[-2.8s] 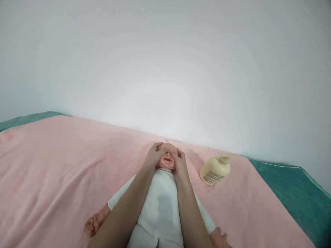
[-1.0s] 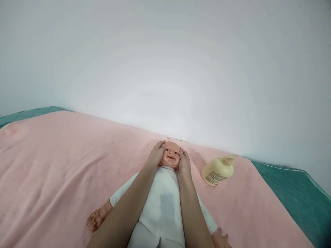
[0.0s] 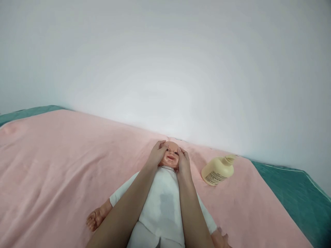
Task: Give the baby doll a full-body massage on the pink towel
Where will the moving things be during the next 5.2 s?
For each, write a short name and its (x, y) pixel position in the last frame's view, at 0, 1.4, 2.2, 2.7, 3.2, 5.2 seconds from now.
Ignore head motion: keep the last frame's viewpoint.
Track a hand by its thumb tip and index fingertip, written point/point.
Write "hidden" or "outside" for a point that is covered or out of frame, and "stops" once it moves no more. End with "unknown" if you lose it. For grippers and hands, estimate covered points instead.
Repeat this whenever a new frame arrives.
left hand: (167, 144)/(166, 141) (166, 144)/(166, 140) (169, 146)/(166, 141) (165, 144)/(166, 141) (169, 143)/(166, 141) (166, 153)/(161, 145)
right hand: (178, 148)/(178, 148) (179, 149)/(178, 147) (175, 147)/(178, 147) (179, 149)/(178, 147) (178, 147)/(178, 147) (176, 160)/(180, 150)

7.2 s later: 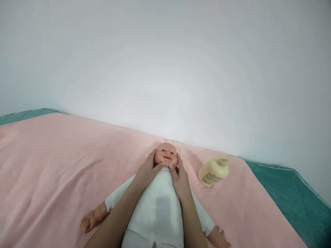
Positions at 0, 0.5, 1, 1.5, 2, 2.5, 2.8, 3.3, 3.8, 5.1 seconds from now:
left hand: (164, 161)/(158, 148) (158, 154)/(157, 147) (164, 162)/(158, 148) (160, 158)/(157, 147) (163, 158)/(158, 147) (163, 161)/(158, 148) (160, 156)/(157, 147) (161, 156)/(158, 147) (163, 161)/(158, 148) (163, 160)/(158, 147)
right hand: (171, 162)/(177, 153) (178, 159)/(178, 153) (168, 163)/(177, 152) (174, 160)/(178, 152) (173, 160)/(178, 152) (171, 161)/(178, 152) (174, 160)/(178, 152) (172, 160)/(178, 152) stops

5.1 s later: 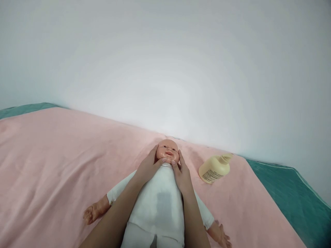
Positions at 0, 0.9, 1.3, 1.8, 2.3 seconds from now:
left hand: (164, 157)/(159, 144) (165, 157)/(159, 144) (165, 158)/(159, 145) (161, 152)/(158, 143) (159, 151)/(154, 142)
right hand: (173, 158)/(179, 149) (171, 158)/(179, 148) (172, 158)/(179, 149) (178, 156)/(179, 149) (187, 158)/(186, 151)

